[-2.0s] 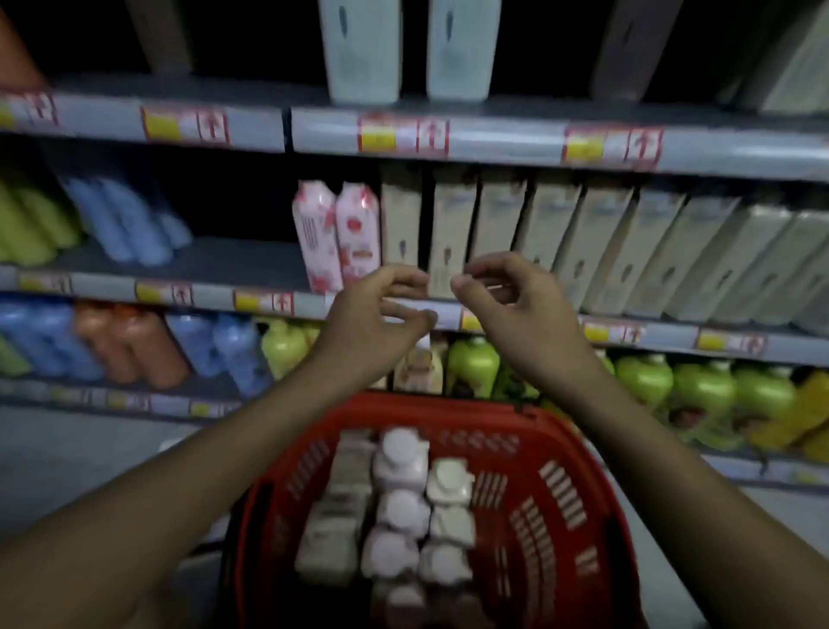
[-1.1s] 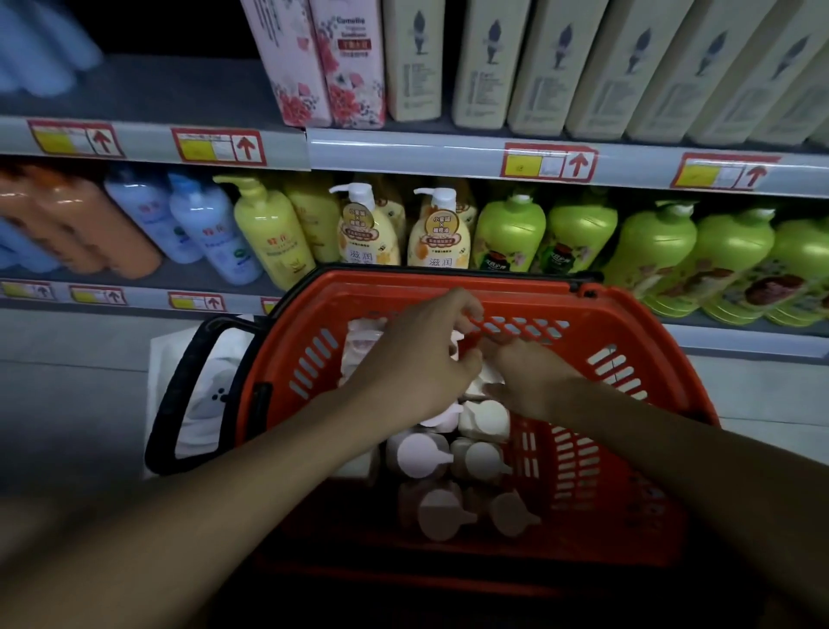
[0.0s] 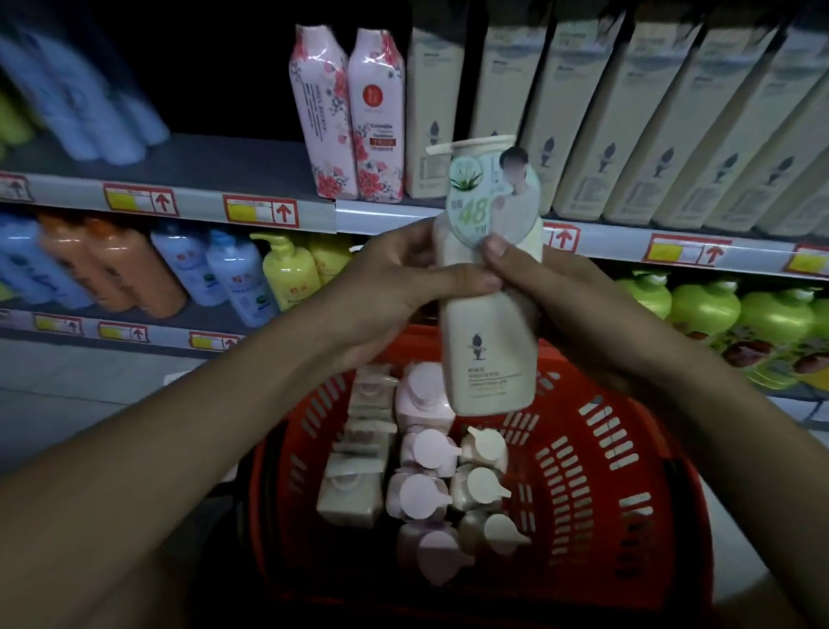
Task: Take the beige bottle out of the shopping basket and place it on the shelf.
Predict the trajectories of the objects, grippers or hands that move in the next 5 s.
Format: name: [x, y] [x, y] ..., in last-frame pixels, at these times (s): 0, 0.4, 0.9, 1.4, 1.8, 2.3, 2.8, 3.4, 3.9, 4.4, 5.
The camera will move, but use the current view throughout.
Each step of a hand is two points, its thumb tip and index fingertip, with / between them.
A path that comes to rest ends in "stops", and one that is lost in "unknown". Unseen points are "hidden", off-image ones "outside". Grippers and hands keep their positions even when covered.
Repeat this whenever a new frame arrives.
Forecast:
beige pump bottle: [488, 296] [383, 253] [47, 36] outside outside outside outside outside stops
beige pump bottle: [484, 449] [484, 449] [484, 449] [484, 449] [484, 449] [484, 449] [484, 449] [484, 449] [484, 449] [469, 435] [459, 384]
left hand: [486, 288]/[481, 243] [384, 227]/[381, 191] [10, 24]/outside outside outside outside outside outside [360, 377]/[360, 350] [446, 427]/[455, 403] [409, 416]/[419, 384]
right hand: [486, 252]/[457, 260] [388, 283]/[412, 244] [62, 101]/[209, 53] outside outside outside outside outside [484, 392]/[486, 385] [445, 446]/[471, 421] [466, 369]/[485, 354]

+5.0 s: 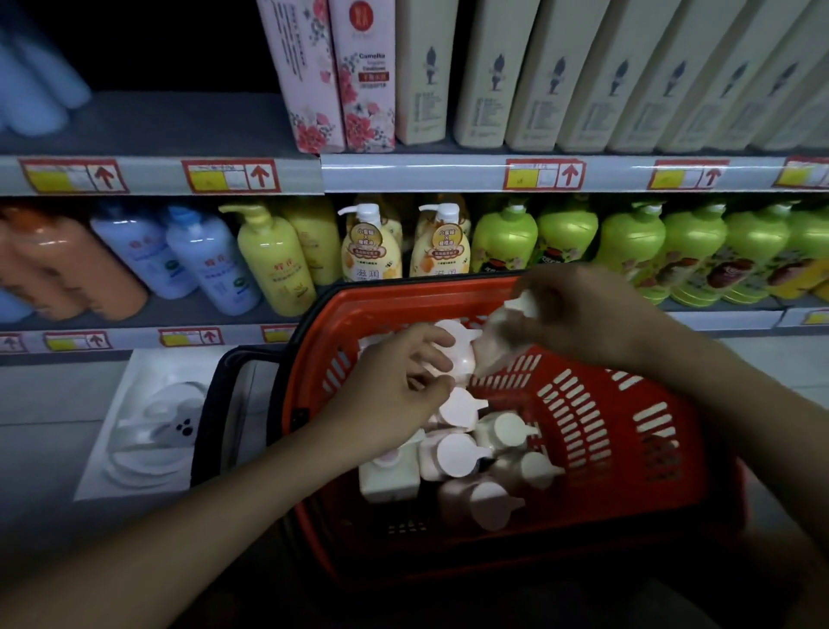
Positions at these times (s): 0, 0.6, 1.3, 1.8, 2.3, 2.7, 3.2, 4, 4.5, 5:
beige pump bottle: [503, 337] [493, 341] [425, 324] [276, 144] outside outside outside outside stops
left hand: [452, 379]/[458, 344] [504, 396]/[485, 280] [415, 279]/[421, 263] [256, 193]/[239, 132] outside unknown
right hand: [504, 321]/[518, 303] [505, 309]/[479, 286] [448, 349]/[441, 324] [306, 210]/[309, 166] outside outside outside outside [504, 319]/[508, 310] [499, 460]/[489, 410]

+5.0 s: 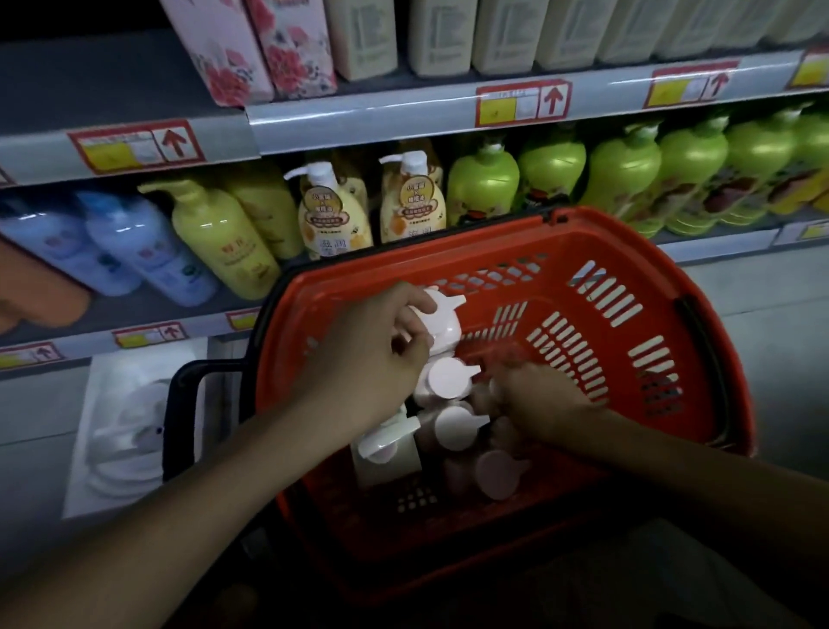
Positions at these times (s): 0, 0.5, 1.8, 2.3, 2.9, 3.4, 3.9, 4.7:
beige pump bottle: [490, 396] [511, 355] hidden hidden hidden hidden hidden hidden
left hand: [427, 335]/[438, 312] [476, 353]/[474, 305] unknown
right hand: [498, 428]/[482, 376] [497, 305]/[561, 302] [158, 210]/[188, 25] unknown

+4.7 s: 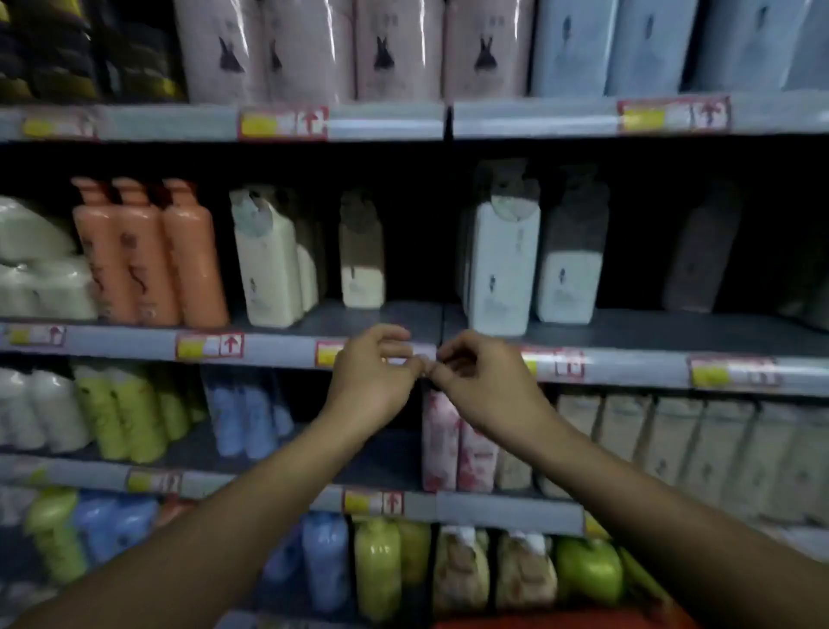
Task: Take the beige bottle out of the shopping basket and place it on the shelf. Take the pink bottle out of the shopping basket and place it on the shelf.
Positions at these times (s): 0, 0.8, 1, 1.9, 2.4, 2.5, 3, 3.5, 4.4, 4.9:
beige pump bottle: outside outside outside outside outside outside [397, 370] [354, 261] [357, 269] [357, 269]
left hand: [423, 359]/[412, 339] outside outside outside outside/[498, 598] outside/[498, 589] [394, 399]/[384, 356] [347, 267]/[336, 244] [349, 269]/[325, 244] outside
right hand: [424, 364]/[436, 364] outside outside outside outside outside [387, 429]/[397, 385] [349, 287]/[361, 267] [364, 266]/[397, 233] outside

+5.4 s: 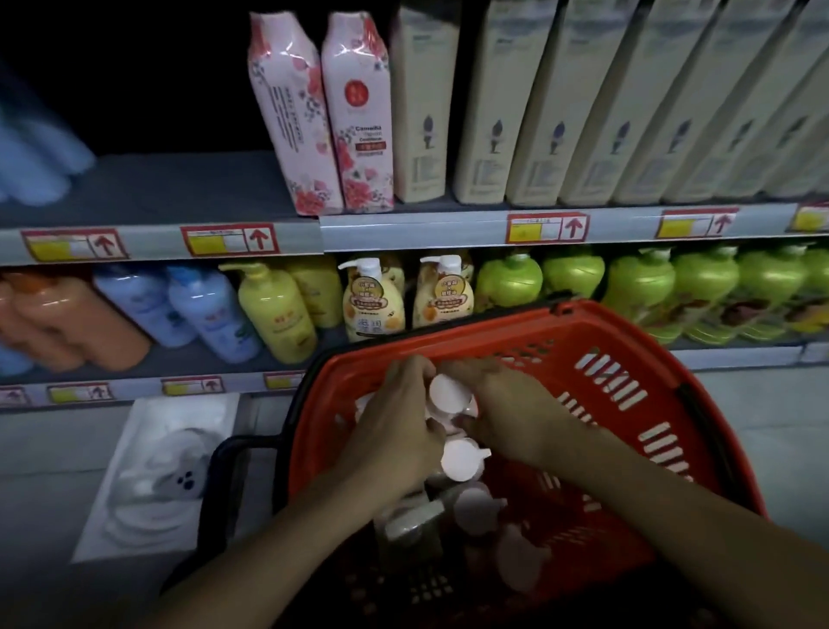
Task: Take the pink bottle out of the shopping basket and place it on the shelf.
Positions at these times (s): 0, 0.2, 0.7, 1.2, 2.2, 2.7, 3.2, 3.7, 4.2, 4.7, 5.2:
pink pump bottle: [448, 402] [456, 409] [545, 363] [534, 369] [681, 208] outside outside outside outside outside outside
left hand: [435, 417]/[442, 375] [438, 439]/[422, 366] [587, 459]/[484, 343] [548, 407]/[516, 347] [661, 248]/[586, 130] outside outside outside outside outside [506, 454]/[502, 419]
right hand: [456, 425]/[437, 367] [475, 417]/[457, 385] [523, 321]/[584, 317] [558, 348]/[586, 341] [695, 252]/[669, 189] outside outside outside outside outside [566, 502]/[533, 459]

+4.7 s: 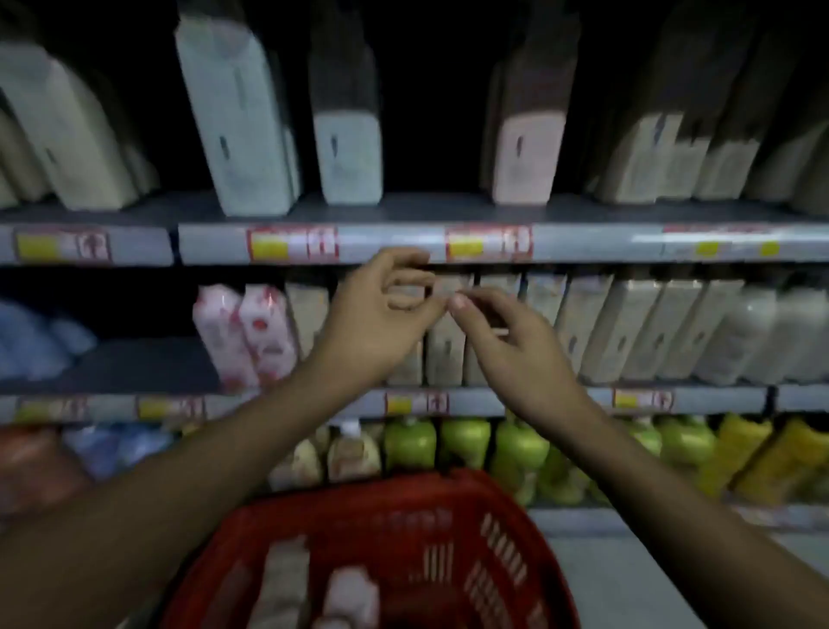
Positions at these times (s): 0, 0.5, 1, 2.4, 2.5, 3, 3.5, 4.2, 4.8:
pink pump bottle: hidden outside outside [357, 540] [364, 539] [352, 507] [391, 339] [538, 72] [566, 102]
left hand: [446, 294]/[430, 258] [343, 618]/[345, 580] [320, 598]/[328, 574] [356, 539]/[383, 525] [362, 533]/[393, 525] [363, 532]/[366, 497] [405, 402]/[388, 335] [528, 138]/[508, 98] [555, 161]/[517, 96]
right hand: [454, 299]/[443, 298] outside/[388, 628] outside/[316, 615] [417, 454]/[362, 485] [415, 450]/[363, 477] [371, 461]/[369, 463] [397, 397]/[424, 328] [540, 126]/[550, 64] [571, 141]/[577, 111]

